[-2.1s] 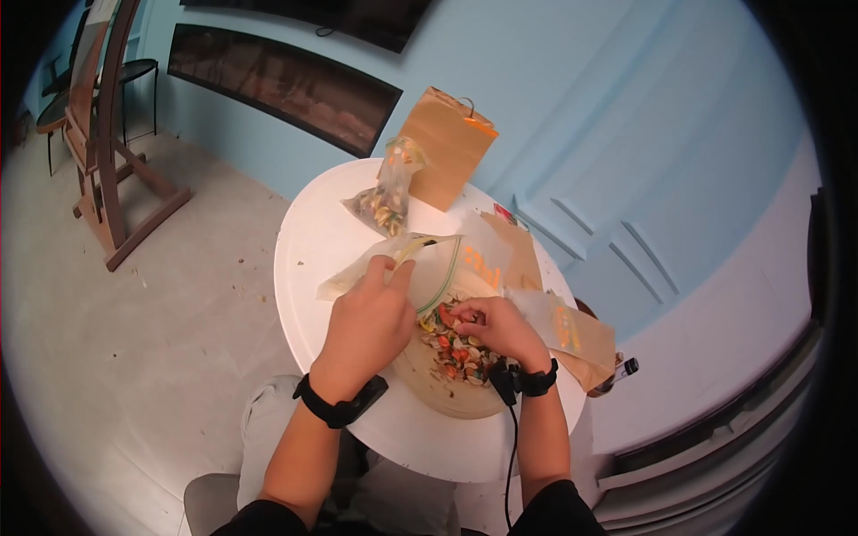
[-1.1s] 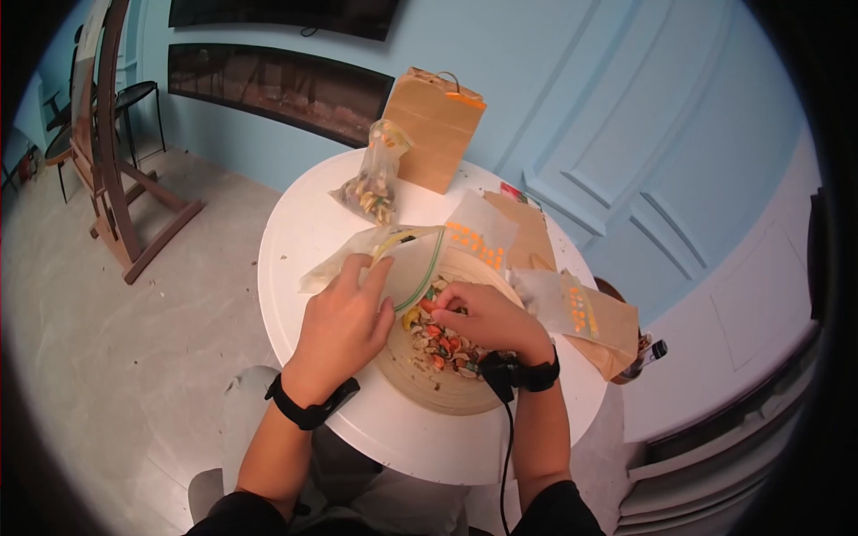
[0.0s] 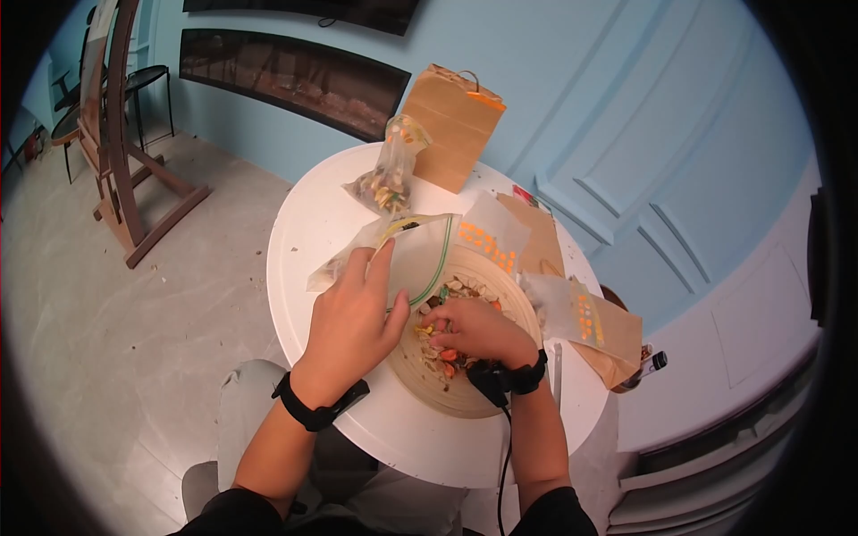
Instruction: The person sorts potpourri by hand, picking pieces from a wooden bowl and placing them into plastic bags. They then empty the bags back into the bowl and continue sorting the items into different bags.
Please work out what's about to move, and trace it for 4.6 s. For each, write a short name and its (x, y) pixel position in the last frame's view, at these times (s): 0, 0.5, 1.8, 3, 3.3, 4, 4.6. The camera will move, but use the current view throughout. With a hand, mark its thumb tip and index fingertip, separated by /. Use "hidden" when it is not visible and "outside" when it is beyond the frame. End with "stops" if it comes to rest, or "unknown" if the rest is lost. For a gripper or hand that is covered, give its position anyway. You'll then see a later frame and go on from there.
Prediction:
clear zip bag with green seal: (395, 252) (396, 255) (404, 255) (410, 259) stops
yellow potpourri piece: (425, 330) (449, 302) hidden hidden hidden hidden hidden
yellow potpourri piece: hidden hidden (467, 299) (474, 302) (471, 300) (464, 302) (479, 286)
left hand: (400, 296)/(389, 243) (403, 301)/(395, 253) (409, 305)/(400, 247) (411, 310)/(403, 253) (415, 312)/(408, 259) (415, 315)/(409, 260) (420, 319)/(415, 265)
right hand: (434, 342)/(431, 325) (444, 318)/(458, 323) (461, 346)/(464, 339) (467, 315)/(464, 306) (472, 308)/(471, 300) (469, 318)/(466, 296) (485, 296)/(481, 291)

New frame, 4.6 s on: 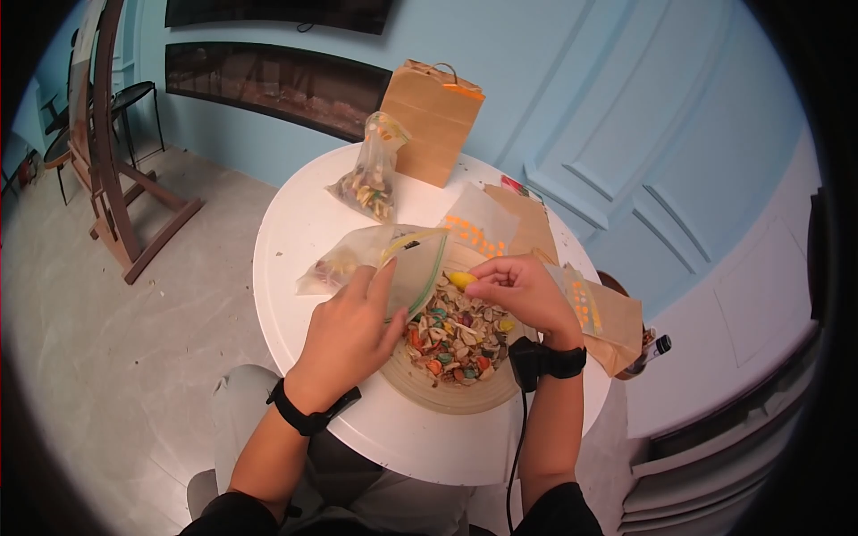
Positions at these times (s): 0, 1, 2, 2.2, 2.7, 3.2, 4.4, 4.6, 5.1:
clear zip bag with green seal: (383, 259) (385, 256) (381, 257) (368, 252) (343, 259) (334, 258) (351, 262) (343, 259) (350, 261)
left hand: (400, 315)/(391, 261) (397, 314)/(387, 258) (396, 312)/(383, 254) (387, 303)/(368, 245) (366, 305)/(343, 248) (358, 314)/(337, 255) (388, 329)/(373, 269) (378, 320)/(359, 259) (388, 323)/(373, 266)
right hand: (467, 288)/(464, 283) (452, 329)/(452, 315) (450, 302)/(448, 290) (469, 333)/(473, 321) (456, 340)/(469, 330) (462, 343)/(463, 324) (456, 280)/(455, 264) (498, 304)/(501, 293) (504, 318)/(507, 309)

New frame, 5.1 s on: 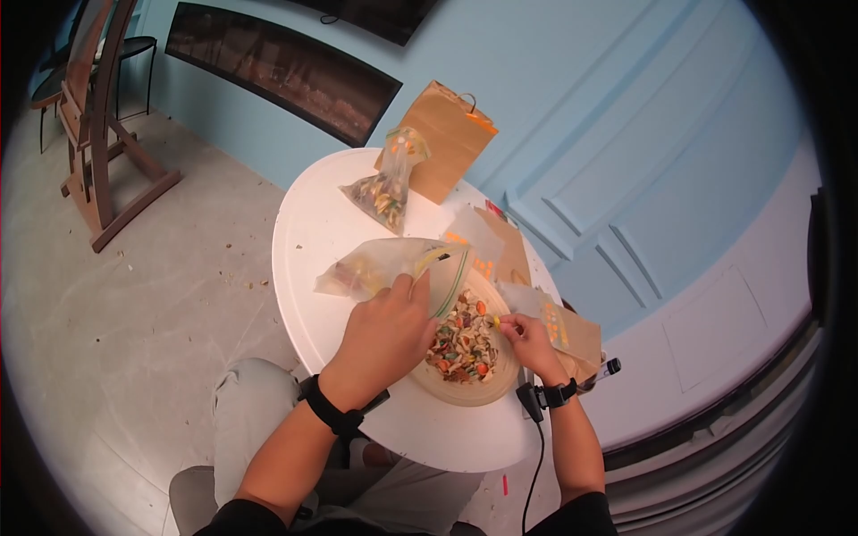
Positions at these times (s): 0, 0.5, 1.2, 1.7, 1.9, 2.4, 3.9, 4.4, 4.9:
clear zip bag with green seal: (402, 267) (407, 269) (400, 268) (402, 270) (403, 271) (404, 263) (443, 258) (446, 264) (455, 271)
yellow potpourri piece: hidden hidden (478, 337) (494, 316) (492, 307) hidden hidden hidden hidden
left hand: (432, 324)/(423, 274) (434, 327)/(432, 274) (429, 323)/(423, 271) (433, 326)/(427, 276) (434, 327)/(430, 278) (424, 317)/(416, 257) (421, 284)/(421, 266) (427, 290)/(425, 272) (433, 301)/(435, 280)
right hand: (499, 328)/(500, 321) (475, 311)/(468, 303) (480, 339)/(480, 339) (497, 315)/(492, 312) (495, 306)/(489, 303) (453, 346)/(458, 325) (444, 325)/(438, 314) (458, 321)/(456, 314) (448, 329)/(450, 329)

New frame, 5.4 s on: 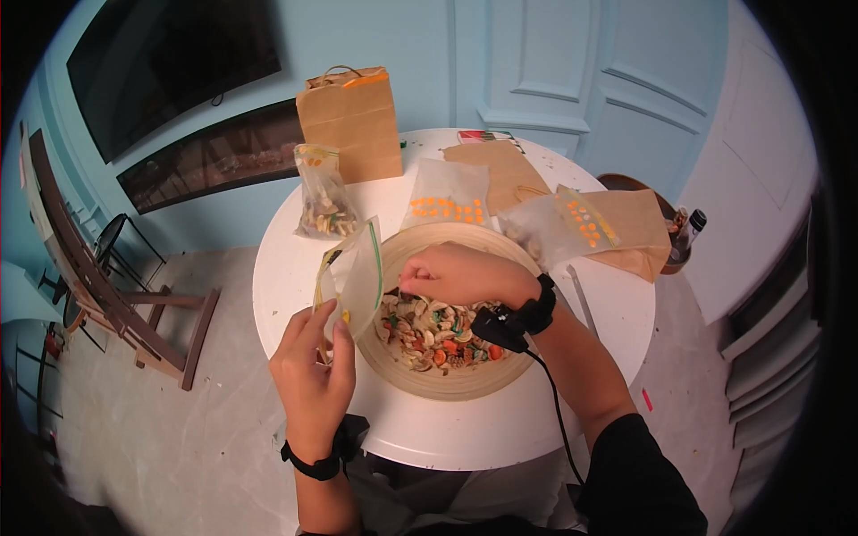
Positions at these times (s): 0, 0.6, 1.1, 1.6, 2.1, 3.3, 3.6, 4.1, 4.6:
clear zip bag with green seal: (350, 279) (352, 279) (356, 279) (354, 277) (351, 283) (301, 296) (296, 298) (292, 306) (295, 305)
yellow potpourri piece: (421, 303) (419, 278) hidden hidden hidden hidden hidden hidden hidden
yellow potpourri piece: hidden hidden hidden (405, 269) (370, 285) hidden hidden hidden hidden
left hand: (339, 323)/(333, 303) (344, 326)/(336, 302) (350, 326)/(343, 305) (354, 327)/(342, 301) (358, 328)/(348, 298) (319, 321)/(306, 293) (312, 328)/(298, 299) (315, 333)/(300, 304) (318, 332)/(304, 303)
right hand: (413, 285)/(407, 284) (417, 285)/(411, 275) (414, 269)/(417, 268) (406, 260)/(404, 264) (386, 261)/(383, 261) (469, 274)/(471, 256) (493, 278)/(493, 259) (464, 280)/(471, 265) (474, 335)/(478, 311)

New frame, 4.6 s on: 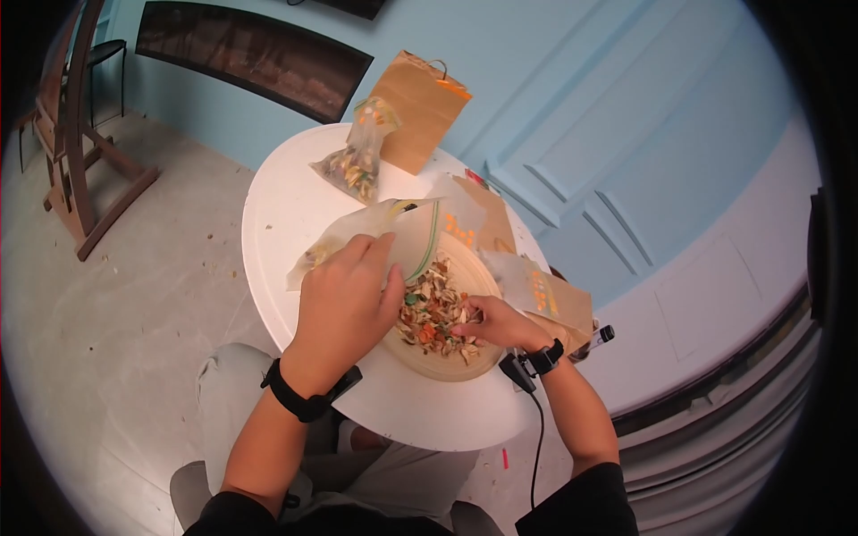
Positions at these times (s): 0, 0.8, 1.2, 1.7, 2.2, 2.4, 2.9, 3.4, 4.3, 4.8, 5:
clear zip bag with green seal: (381, 236) (377, 234) (375, 231) (375, 231) (370, 229) (370, 230) (372, 230) (392, 232) (398, 232) (416, 243) (419, 234)
left hand: (393, 271)/(390, 239) (389, 268)/(382, 238) (382, 265)/(375, 235) (383, 267)/(376, 236) (375, 263)/(369, 231) (375, 264)/(369, 232) (373, 265)/(366, 233) (380, 260)/(373, 231) (380, 259)/(377, 229) (396, 271)/(401, 240) (403, 261)/(402, 232)
right hand: (455, 331)/(456, 315) (461, 315)/(459, 307) (466, 294)/(459, 294) (418, 310)/(416, 284) (438, 288)/(438, 275) (406, 303)/(402, 290) (458, 309)/(462, 300) (442, 295)/(444, 282) (446, 284)/(452, 281) (485, 275)/(491, 268) (491, 270)/(498, 268)

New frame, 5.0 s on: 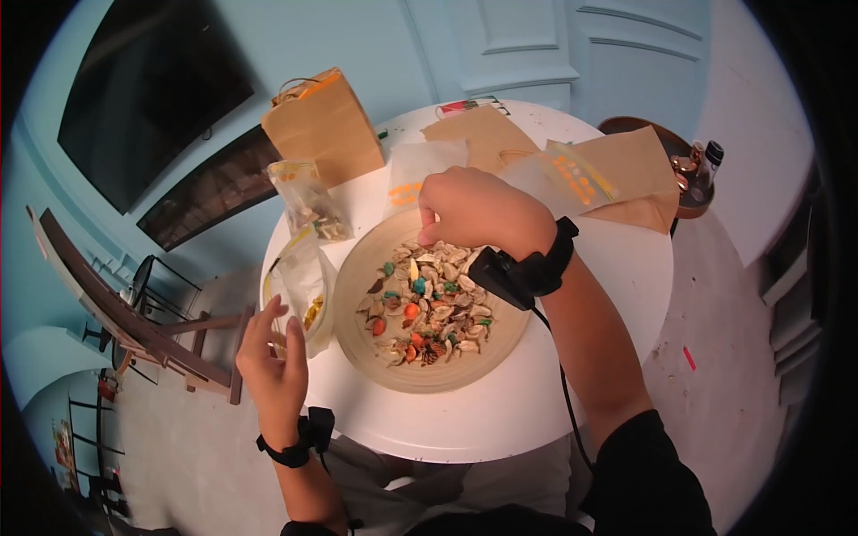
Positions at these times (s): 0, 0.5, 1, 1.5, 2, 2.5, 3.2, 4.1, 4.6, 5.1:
clear zip bag with green seal: (298, 285) (280, 296) (265, 313) (258, 321) (268, 319) (269, 273) (326, 272) (331, 264) (327, 283) hidden
empty zip bag with orange print: (424, 170) (424, 170) (424, 170) (424, 170) (424, 170) (424, 170) (424, 170) (407, 163) (431, 171) (427, 174)
left hand: (292, 322)/(279, 299) (277, 329)/(264, 305) (265, 345)/(252, 322) (267, 354)/(245, 329) (285, 359)/(248, 324) (271, 305)/(245, 268) (421, 145)/(409, 128) (391, 122)/(380, 126) (445, 201)/(423, 197) (444, 223)/(416, 212)
right hand: (429, 239)/(442, 227) (417, 310)/(423, 275) (430, 267)/(431, 258) (448, 330)/(435, 296) (412, 294)/(393, 271) (398, 272)/(383, 249) (368, 324)/(358, 324) (357, 324)/(348, 325) (358, 329)/(349, 330) (352, 347)/(347, 348)

